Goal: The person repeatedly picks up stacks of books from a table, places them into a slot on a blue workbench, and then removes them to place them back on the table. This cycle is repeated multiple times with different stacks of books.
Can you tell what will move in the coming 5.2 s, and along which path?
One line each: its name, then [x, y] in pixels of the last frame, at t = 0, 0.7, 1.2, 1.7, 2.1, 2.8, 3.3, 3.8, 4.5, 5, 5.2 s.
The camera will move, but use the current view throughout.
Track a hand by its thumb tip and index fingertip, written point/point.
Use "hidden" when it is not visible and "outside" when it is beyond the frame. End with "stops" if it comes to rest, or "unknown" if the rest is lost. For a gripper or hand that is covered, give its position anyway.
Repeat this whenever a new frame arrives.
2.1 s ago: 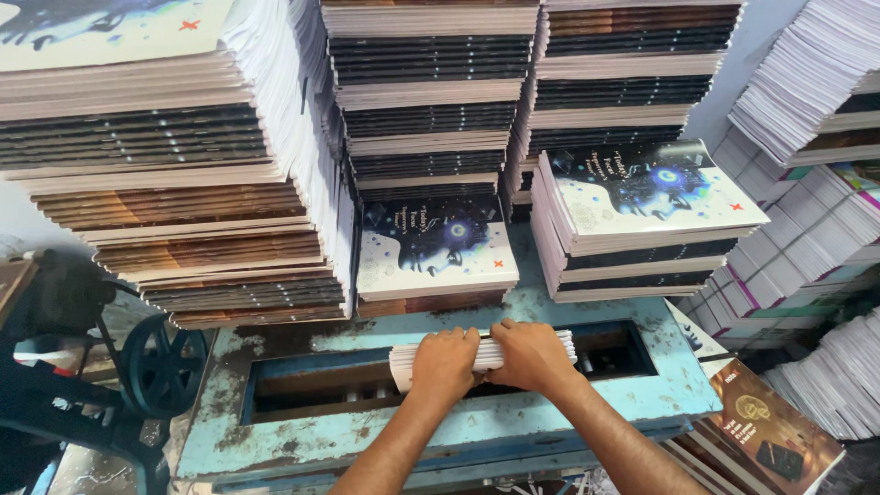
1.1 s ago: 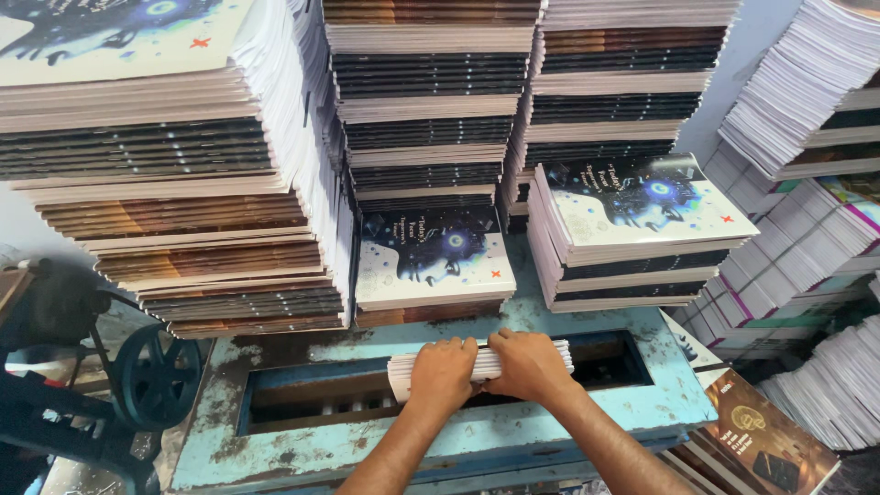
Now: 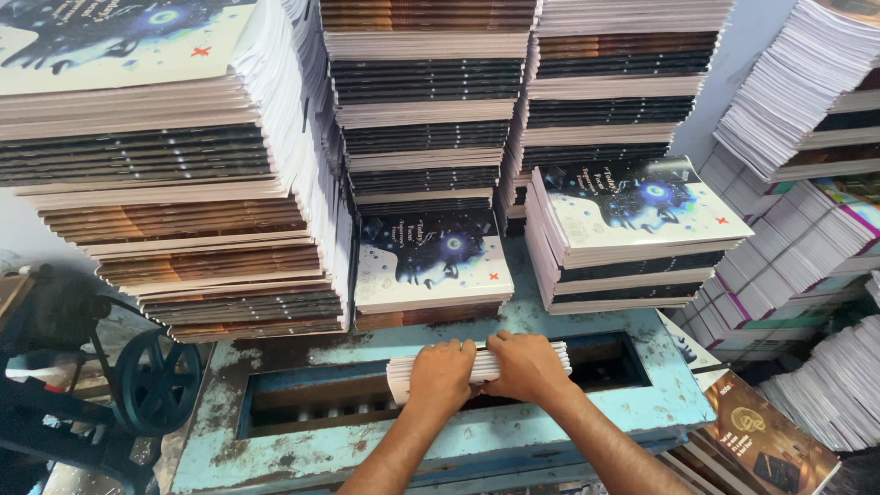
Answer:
bundle of blue-and-white notebooks: [478, 370] [479, 370] [479, 370] [479, 369] [478, 368] [478, 371] [495, 358] [545, 320] [614, 259] [667, 179] [651, 195]
left hand: [474, 388]/[465, 359] [475, 385]/[466, 359] [475, 387]/[465, 360] [474, 387]/[465, 360] [474, 387]/[465, 360] [473, 386]/[465, 359] [481, 360]/[476, 343] [533, 336]/[501, 299] [583, 204]/[557, 165] [510, 151]/[495, 143] [501, 173]/[486, 164]
right hand: [485, 387]/[498, 356] [485, 388]/[498, 355] [485, 388]/[497, 355] [484, 388]/[497, 356] [484, 388]/[497, 355] [485, 388]/[497, 356] [504, 383]/[510, 328] [583, 379]/[591, 336] [655, 297]/[657, 265] [684, 200]/[684, 199] [665, 201]/[664, 203]

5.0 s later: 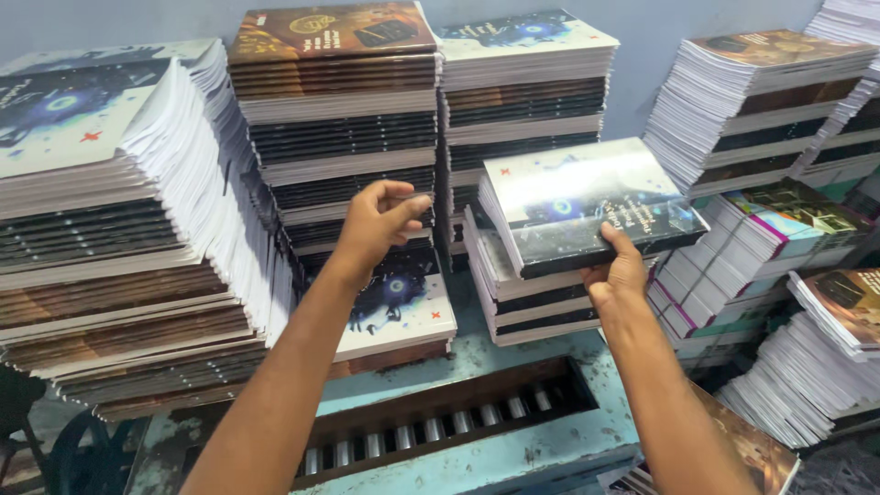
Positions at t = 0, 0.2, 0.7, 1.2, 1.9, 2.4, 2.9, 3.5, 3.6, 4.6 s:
bundle of blue-and-white notebooks: [588, 206] [579, 221] [570, 219] stops
bundle of blue-and-white notebooks: [389, 302] [389, 302] [389, 302] [389, 302] [389, 302] [389, 302] [374, 320] [381, 334] [382, 337] [414, 378]
left hand: [425, 200]/[415, 192] [421, 220]/[410, 210] [425, 249]/[418, 242] [408, 319]/[407, 318] [355, 393]/[360, 390] [362, 383]/[368, 383] [369, 342]/[381, 346] [383, 338]/[377, 345] [385, 342]/[379, 344] [391, 388]/[379, 353]
right hand: [604, 226]/[606, 224] [590, 227]/[591, 228] [582, 221]/[576, 228] [607, 234]/[585, 284] [462, 307]/[465, 324] [450, 306]/[460, 320] [449, 337]/[457, 356] [452, 371]/[461, 388] [452, 373]/[460, 392] [484, 386]/[463, 344]

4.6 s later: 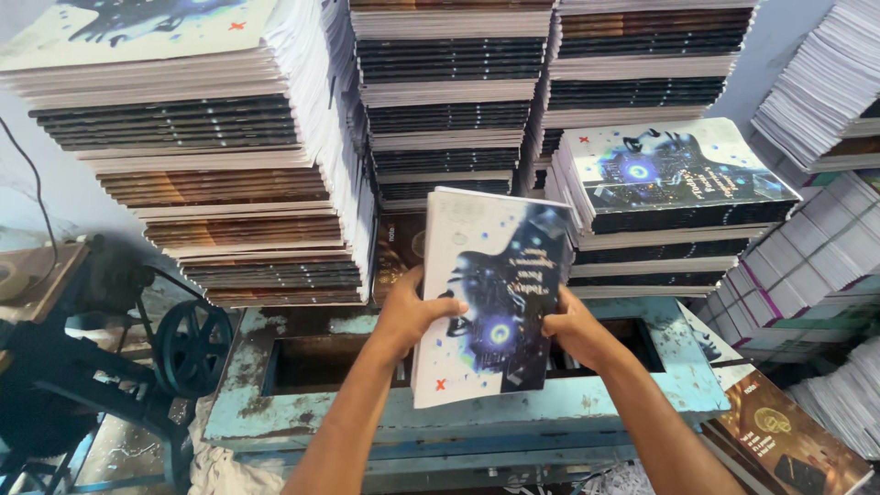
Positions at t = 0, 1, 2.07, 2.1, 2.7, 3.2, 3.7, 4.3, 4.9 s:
bundle of blue-and-white notebooks: [490, 298] [558, 314] [533, 333] [529, 332] [543, 331] [549, 334] [543, 333] [535, 334] [460, 338]
left hand: [461, 309]/[449, 278] [514, 317]/[511, 287] [503, 333]/[511, 312] [503, 334]/[512, 314] [541, 339]/[544, 320] [567, 358]/[560, 288] [559, 348]/[548, 312] [553, 344]/[546, 329] [479, 357]/[477, 300]
right hand: [545, 328]/[527, 286] [596, 343]/[594, 293] [632, 330]/[642, 284] [634, 330]/[644, 282] [638, 347]/[613, 298] [620, 303]/[617, 300] [593, 313]/[591, 289] [569, 352]/[564, 307] [495, 351]/[497, 322]

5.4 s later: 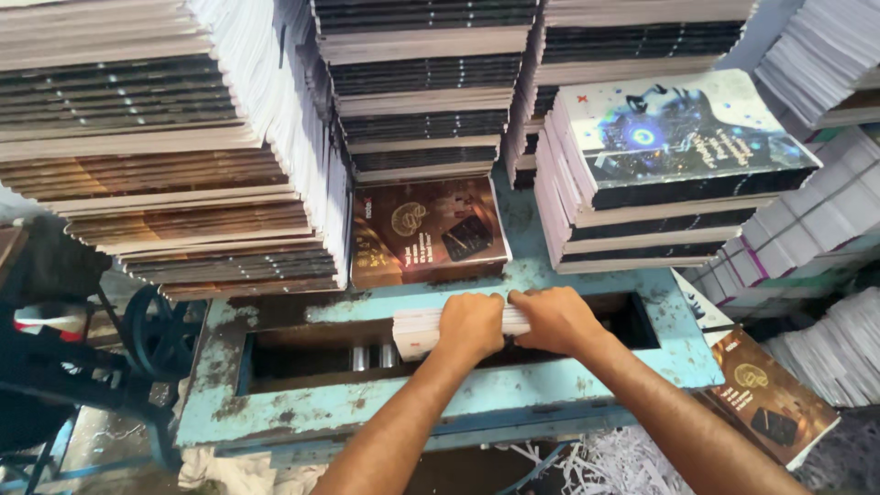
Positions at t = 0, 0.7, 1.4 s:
left hand: [494, 328]/[492, 314] [486, 347]/[486, 284] [482, 339]/[475, 314]
right hand: [518, 338]/[518, 303] [518, 341]/[520, 306] [517, 337]/[503, 293]

